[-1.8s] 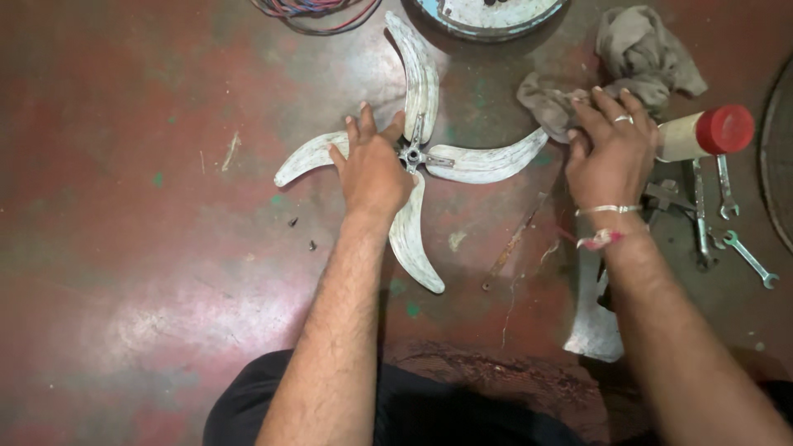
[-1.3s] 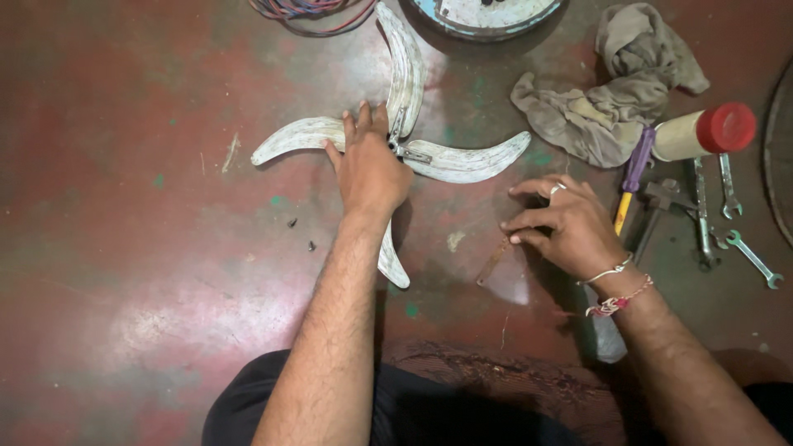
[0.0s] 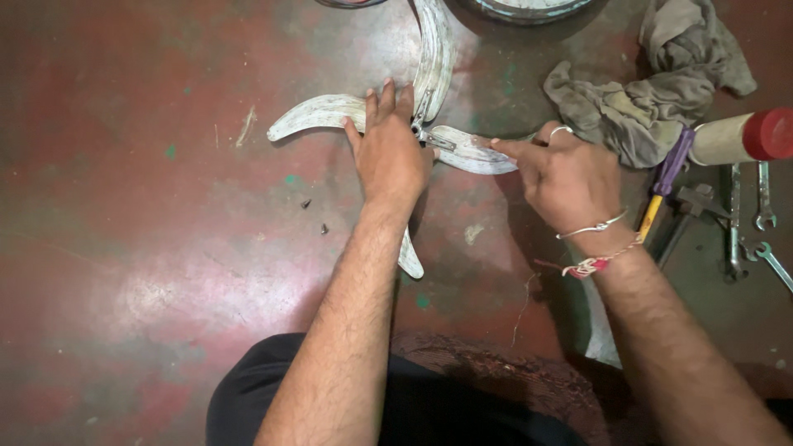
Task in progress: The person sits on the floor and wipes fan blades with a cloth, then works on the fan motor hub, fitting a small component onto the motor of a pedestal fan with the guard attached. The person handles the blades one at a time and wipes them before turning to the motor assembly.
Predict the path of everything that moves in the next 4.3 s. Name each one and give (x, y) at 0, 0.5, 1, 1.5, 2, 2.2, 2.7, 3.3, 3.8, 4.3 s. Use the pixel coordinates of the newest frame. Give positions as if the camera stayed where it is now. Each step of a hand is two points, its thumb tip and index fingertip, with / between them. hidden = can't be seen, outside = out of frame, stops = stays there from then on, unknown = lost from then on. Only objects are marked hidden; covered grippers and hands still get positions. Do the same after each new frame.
thin rusty metal scraper strip: (497, 147) (493, 146) (499, 148) (475, 138) (474, 137) (466, 133) (470, 136) (468, 137) (477, 141) (482, 146)
right hand: (526, 158)/(497, 143) (514, 156)/(490, 141) (515, 155)/(491, 142) (497, 143)/(478, 137) (489, 141)/(470, 135) (489, 142)/(467, 132) (495, 144)/(475, 136) (492, 141)/(466, 132) (496, 148)/(476, 138) (509, 152)/(491, 145)

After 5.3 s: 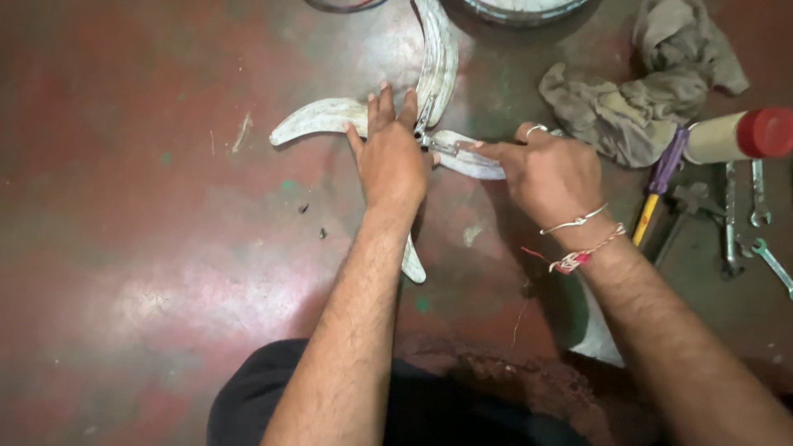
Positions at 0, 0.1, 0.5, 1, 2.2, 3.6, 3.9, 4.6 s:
right hand: (506, 156)/(484, 147) (505, 159)/(476, 147) (505, 162)/(480, 150) (504, 163)/(482, 151) (492, 166)/(490, 152) (492, 163)/(482, 150) (495, 165)/(489, 149) (487, 157)/(481, 149)

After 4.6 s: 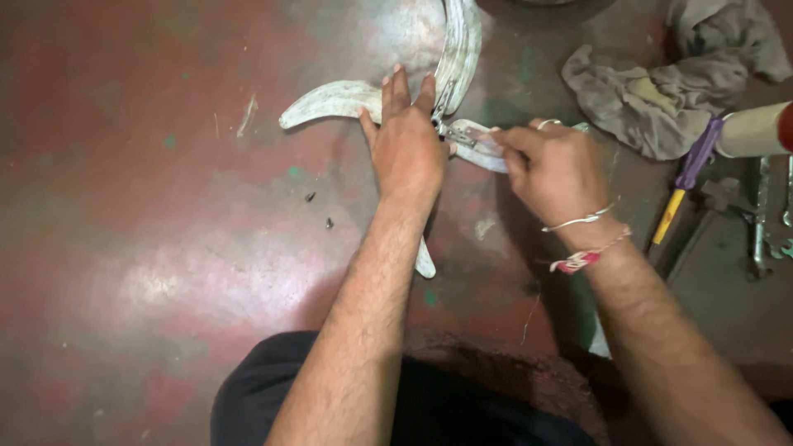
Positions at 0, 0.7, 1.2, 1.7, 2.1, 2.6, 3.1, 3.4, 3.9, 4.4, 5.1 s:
thin rusty metal scraper strip: (492, 138) (488, 133) (491, 134) (502, 143) (503, 156) (495, 159) (498, 156) (504, 151) (502, 154) (503, 153) (510, 156)
right hand: (502, 145)/(496, 137) (503, 140)/(497, 131) (500, 136)/(495, 130) (518, 154)/(510, 139) (516, 166)/(513, 144) (494, 170)/(495, 150) (507, 164)/(505, 148) (509, 160)/(511, 144) (505, 164)/(506, 153) (505, 169)/(508, 154) (514, 163)/(514, 154)

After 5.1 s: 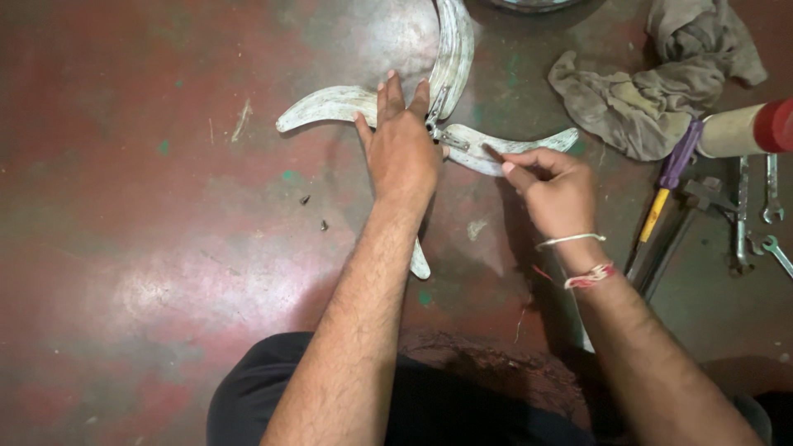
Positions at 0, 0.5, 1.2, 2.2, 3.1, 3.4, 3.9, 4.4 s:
thin rusty metal scraper strip: (501, 159) (482, 162) (468, 161) (472, 159) (534, 152) (542, 148) (534, 149) (546, 147)
left hand: (440, 152)/(420, 81) (442, 154)/(418, 81) (438, 149)/(421, 83) (418, 131)/(425, 83) (441, 141)/(423, 80) (450, 146)/(423, 84) (440, 146)/(423, 85) (448, 149)/(421, 82)
right hand: (504, 166)/(505, 157) (487, 165)/(487, 153) (477, 171)/(480, 161) (476, 166)/(479, 155) (536, 158)/(536, 147) (539, 157)/(540, 147) (546, 156)/(546, 146) (551, 155)/(551, 144)

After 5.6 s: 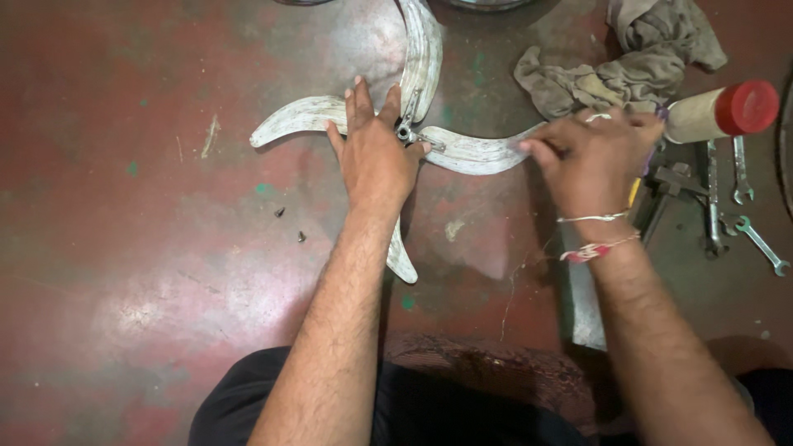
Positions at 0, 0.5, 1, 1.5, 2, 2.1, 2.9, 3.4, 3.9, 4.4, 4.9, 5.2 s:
thin rusty metal scraper strip: (530, 147) (520, 150) (523, 151) (513, 148) (507, 150) (520, 145) (521, 144) (519, 145) (499, 149) (525, 143) (511, 142) (501, 147)
right hand: (526, 147)/(539, 148) (511, 151)/(525, 153) (505, 151)/(521, 150) (498, 148)/(516, 146) (498, 151)/(511, 152) (505, 145)/(519, 146) (504, 145)/(535, 139) (499, 148)/(535, 147) (491, 153)/(526, 150) (509, 145)/(545, 144) (489, 144)/(527, 145) (481, 149)/(518, 149)

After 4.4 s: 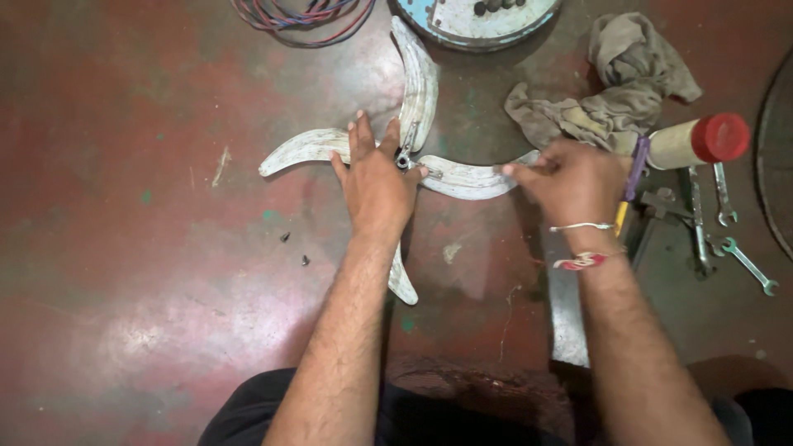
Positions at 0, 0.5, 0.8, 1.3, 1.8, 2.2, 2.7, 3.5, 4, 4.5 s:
thin rusty metal scraper strip: (519, 168) (505, 168) (496, 172) (490, 170) (489, 178) (489, 175) (479, 175) (516, 171) (515, 180) (519, 179)
right hand: (503, 170)/(537, 170) (485, 170)/(521, 171) (477, 174)/(513, 175) (482, 171)/(512, 175) (472, 178)/(505, 183) (477, 177)/(511, 185) (464, 175)/(498, 182) (498, 170)/(532, 177) (500, 177)/(535, 181) (506, 173)/(540, 180)

